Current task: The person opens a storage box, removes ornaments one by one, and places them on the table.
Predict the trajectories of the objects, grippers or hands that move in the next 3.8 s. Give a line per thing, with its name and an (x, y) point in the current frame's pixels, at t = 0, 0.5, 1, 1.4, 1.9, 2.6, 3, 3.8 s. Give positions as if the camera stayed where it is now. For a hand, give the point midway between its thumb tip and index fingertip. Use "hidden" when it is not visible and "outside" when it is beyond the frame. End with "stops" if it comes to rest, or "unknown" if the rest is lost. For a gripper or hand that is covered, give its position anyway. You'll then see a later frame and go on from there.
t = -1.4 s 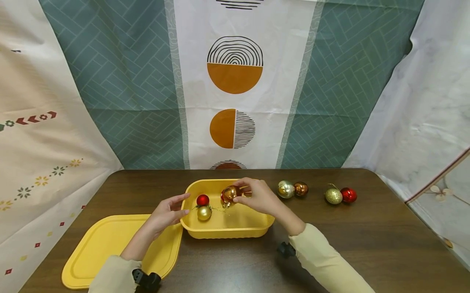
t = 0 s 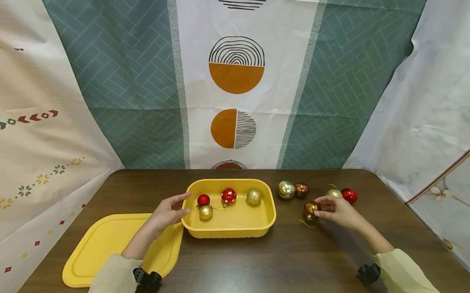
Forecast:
shiny copper ball ornament: (311, 209) (313, 212) (313, 212) (316, 217) (323, 223) stops
right hand: (314, 208) (315, 211) (316, 210) (316, 208) (293, 200) (241, 194) (229, 195) (224, 196)

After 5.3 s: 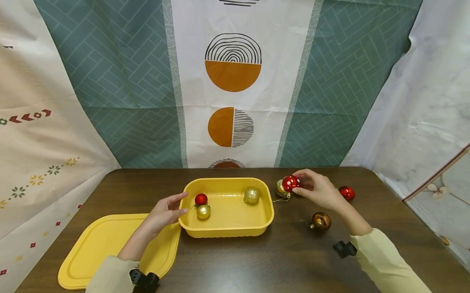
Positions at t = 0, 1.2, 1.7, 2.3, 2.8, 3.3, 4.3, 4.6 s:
red polka-dot ball ornament: (291, 184) (342, 211) (339, 216) (336, 216) stops
right hand: (291, 184) (344, 210) (340, 214) (337, 214) stops

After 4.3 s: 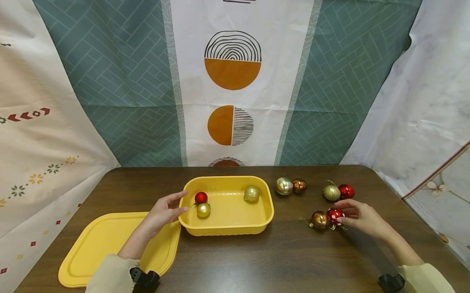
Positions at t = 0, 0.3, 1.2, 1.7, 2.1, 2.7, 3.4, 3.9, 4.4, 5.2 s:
gold glitter ball ornament: (252, 194) (252, 194) (252, 194) (252, 194) (252, 194) (251, 194) (252, 192) (278, 202) (291, 226) (290, 240)
right hand: (335, 213) (334, 212) (299, 196) (264, 190) (248, 190) (247, 196) (249, 191) (278, 202) (291, 225) (289, 240)

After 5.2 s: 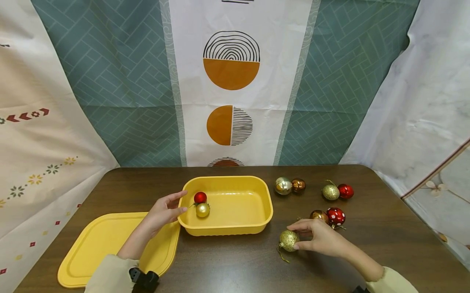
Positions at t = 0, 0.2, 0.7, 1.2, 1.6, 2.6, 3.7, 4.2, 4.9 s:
gold glitter ball ornament: (289, 240) (289, 241) (288, 241) (281, 255) (282, 250) (280, 246) stops
right hand: (288, 239) (288, 240) (288, 239) (286, 243) (286, 245) (281, 244) (203, 211) (198, 207) (198, 211)

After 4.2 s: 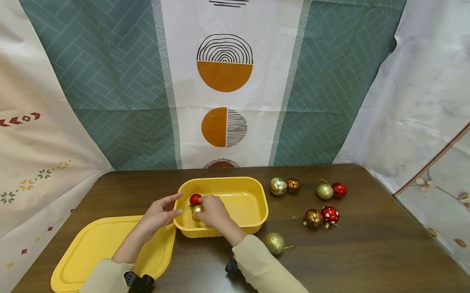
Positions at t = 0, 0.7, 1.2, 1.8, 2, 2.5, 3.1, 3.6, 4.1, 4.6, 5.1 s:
small smooth gold ball ornament: (198, 212) (198, 212) (211, 218) (267, 219) (279, 223) (290, 233) (289, 237) stops
right hand: (193, 209) (193, 213) (205, 218) (263, 220) (276, 223) (286, 233) (285, 236) (284, 237) (284, 237) (282, 235) (254, 225)

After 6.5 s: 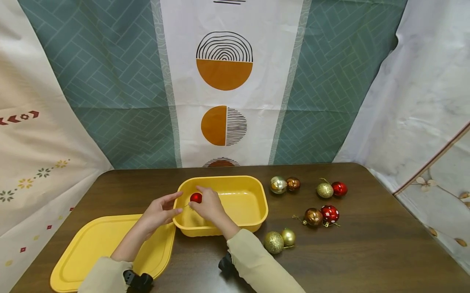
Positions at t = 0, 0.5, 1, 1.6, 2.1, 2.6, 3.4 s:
small red ornament with green leaves: (196, 199) (194, 199) (193, 202) (199, 196) (242, 194) (303, 188) (359, 202)
right hand: (190, 195) (189, 199) (189, 201) (194, 195) (238, 194) (302, 188) (358, 200)

